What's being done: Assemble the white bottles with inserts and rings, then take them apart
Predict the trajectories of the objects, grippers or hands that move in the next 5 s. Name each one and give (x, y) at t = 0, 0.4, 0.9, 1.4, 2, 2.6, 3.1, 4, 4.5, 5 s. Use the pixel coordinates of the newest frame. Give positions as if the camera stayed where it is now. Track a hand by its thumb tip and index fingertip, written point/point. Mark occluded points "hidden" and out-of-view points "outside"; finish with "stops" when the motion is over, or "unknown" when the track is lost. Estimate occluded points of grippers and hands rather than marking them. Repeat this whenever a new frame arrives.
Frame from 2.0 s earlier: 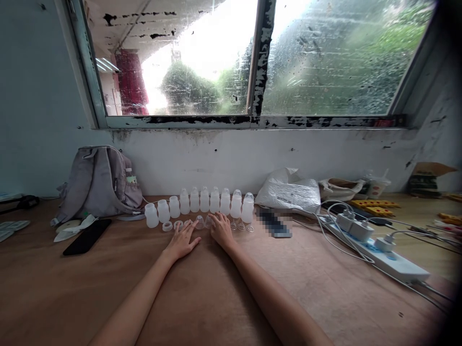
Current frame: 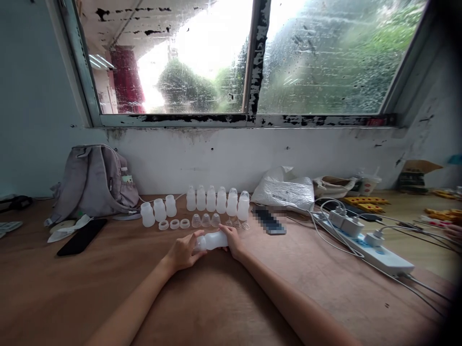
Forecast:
frosted white baby bottle: (214, 240) (216, 240) (224, 231) (224, 231) (223, 232) (218, 234) (209, 246) (215, 239) stops
clear domed bottle cap: (199, 243) (200, 244) (188, 232) (193, 230) (196, 230) stops
white screw ring: (204, 242) (205, 243) (210, 226) (210, 226) (209, 227) (203, 234) (203, 236) stops
clear silicone nipple insert: hidden hidden (204, 225) (204, 224) (203, 225) hidden hidden (196, 240) stops
left hand: (204, 252)/(205, 233) (204, 252)/(203, 239) (194, 235)/(186, 228) (192, 239)/(189, 224) (192, 236)/(192, 230) (199, 240)/(199, 225) (203, 256)/(201, 250) (196, 242)/(195, 244) (196, 242)/(195, 248) (195, 235)/(190, 251)
right hand: (219, 224)/(217, 232) (221, 225)/(217, 232) (230, 220)/(225, 225) (231, 220)/(227, 224) (230, 220)/(224, 224) (224, 223)/(220, 228) (217, 235)/(214, 243) (222, 226)/(218, 233) (221, 225)/(216, 230) (221, 226)/(215, 230)

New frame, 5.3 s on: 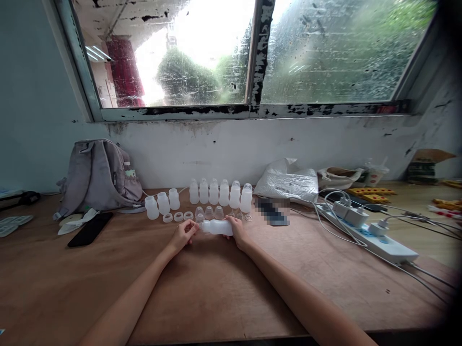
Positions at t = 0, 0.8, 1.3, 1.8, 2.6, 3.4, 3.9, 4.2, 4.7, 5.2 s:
frosted white baby bottle: (221, 227) (222, 225) (216, 220) (199, 196) (186, 198) stops
white screw ring: (205, 227) (196, 233) (201, 239) (201, 239) (201, 239) (201, 239) (202, 239) (201, 238) (205, 239) (204, 242)
clear silicone nipple insert: (199, 227) (192, 230) (201, 234) (201, 234) (201, 234) (201, 234) (202, 235) (202, 236) (207, 238) (206, 240)
left hand: (198, 225)/(198, 231) (192, 221)/(189, 235) (197, 219)/(196, 217) (193, 188)/(193, 188) (185, 190)/(185, 192) (186, 189)/(186, 190) (202, 234)/(199, 230) (203, 242)/(200, 235) (207, 246)/(207, 236) (209, 251)/(209, 236)
right hand: (225, 216)/(220, 219) (229, 214)/(224, 217) (225, 215)/(219, 215) (226, 214)/(222, 212) (225, 215)/(220, 216) (223, 217)/(218, 218) (214, 229)/(212, 230) (205, 241)/(206, 238) (204, 242)/(209, 240) (206, 241)/(209, 244)

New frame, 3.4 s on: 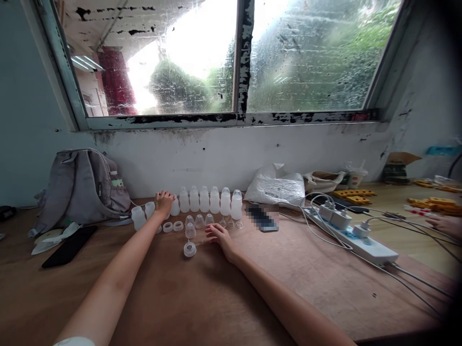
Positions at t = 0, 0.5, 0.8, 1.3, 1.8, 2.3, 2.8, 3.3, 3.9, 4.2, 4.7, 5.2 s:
white screw ring: (190, 250) (190, 250) (189, 250) (194, 250) (192, 254) (191, 256) (180, 247) (154, 234) (152, 238) (153, 237) hidden hidden
clear silicone nipple insert: (190, 245) (191, 246) (191, 247) (196, 249) (195, 251) (193, 253) (196, 251) (225, 230) stops
left hand: (175, 197)/(176, 198) (191, 245)/(188, 240) (192, 253)/(189, 246) (196, 257)/(196, 246) (198, 263)/(198, 247) (198, 265)/(198, 249) (186, 252)/(182, 245) (158, 236)/(157, 231) (160, 240)/(158, 232) (161, 239)/(158, 225) (163, 236)/(160, 224) (164, 236)/(161, 223)
right hand: (211, 226)/(207, 227) (203, 239)/(202, 239) (193, 253)/(195, 249) (193, 254)/(199, 250) (195, 252)/(198, 255) (199, 257)/(198, 255) (202, 256)/(198, 249) (229, 230)/(227, 225) (229, 231)/(226, 227) (228, 231)/(225, 227) (228, 232)/(225, 227) (223, 229)/(225, 227)

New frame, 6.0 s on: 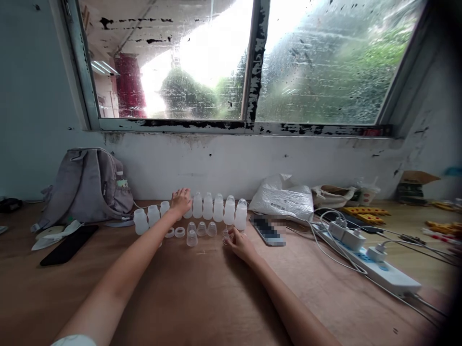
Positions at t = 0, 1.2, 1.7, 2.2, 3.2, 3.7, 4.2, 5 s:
frosted white baby bottle: (188, 209) (212, 248) (216, 251) (220, 243) (240, 229) (216, 250) (208, 253) (218, 242)
clear domed bottle cap: hidden (191, 255) (194, 259) (200, 252) (204, 236) stops
white screw ring: hidden (198, 253) (201, 256) (207, 248) (227, 224) (213, 237) (194, 256) (203, 246)
clear silicone nipple insert: hidden hidden hidden hidden (220, 221) hidden hidden (196, 249)
left hand: (192, 199)/(193, 191) (198, 263)/(197, 246) (197, 267)/(200, 248) (193, 264)/(203, 251) (208, 241)/(208, 226) (207, 257)/(204, 249) (202, 271)/(204, 257) (195, 249)/(193, 251)

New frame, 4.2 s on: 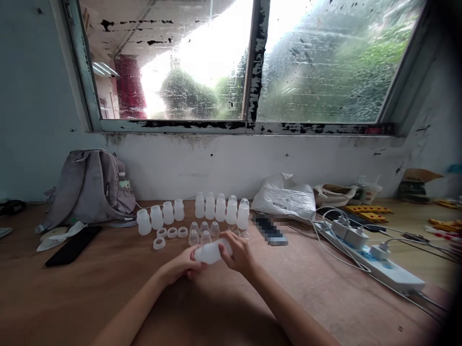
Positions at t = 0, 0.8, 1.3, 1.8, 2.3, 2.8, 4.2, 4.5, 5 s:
frosted white baby bottle: (212, 252) (221, 241) (221, 239) (223, 232) (214, 229) (189, 205) (189, 209) stops
white screw ring: (198, 255) (206, 245) (200, 249) (199, 260) stops
clear silicone nipple insert: hidden (199, 248) (197, 248) (199, 255) (199, 254) (199, 254) (201, 257) stops
left hand: (206, 270)/(208, 256) (199, 248)/(196, 250) (195, 246)/(191, 255) (199, 252)/(196, 252) (206, 218)/(204, 219) (192, 198)/(192, 197) (200, 261)/(201, 255) (200, 264)/(203, 254) (198, 264)/(199, 251)
right hand: (221, 246)/(218, 241) (229, 228)/(230, 239) (233, 227)/(231, 234) (235, 224)/(232, 234) (227, 226)/(221, 229) (221, 232)/(219, 235) (202, 267)/(201, 255) stops

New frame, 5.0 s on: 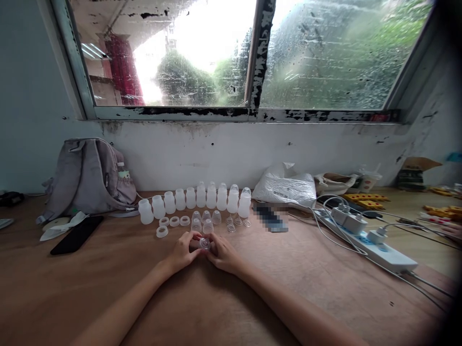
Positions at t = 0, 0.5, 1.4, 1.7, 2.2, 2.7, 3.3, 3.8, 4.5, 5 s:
white baby bottle with clear cap: (201, 195) (201, 195) (201, 195) (201, 195) (201, 195) (201, 195) (201, 195) (202, 196) (214, 235) (214, 239)
white screw ring: (204, 244) (200, 245) (176, 232) stops
clear silicone nipple insert: (206, 245) (205, 246) (234, 219) (241, 229) (241, 227) (241, 228) (241, 228) (242, 224) hidden hidden
left hand: (202, 251)/(203, 238) (201, 249)/(205, 239) (180, 233)/(178, 232) (178, 234)/(176, 229) (174, 234)/(173, 223) (172, 229)/(175, 222) (197, 198)/(199, 190) (205, 190)/(205, 186) (202, 248)/(199, 233) (205, 250)/(204, 238)
right hand: (207, 252)/(203, 241) (206, 252)/(206, 247) (233, 219)/(235, 218) (244, 229)/(243, 226) (242, 230)/(242, 226) (243, 230)/(242, 225) (243, 218)/(242, 217) (241, 219)/(239, 218) (223, 218)/(220, 227) (225, 220)/(224, 233)

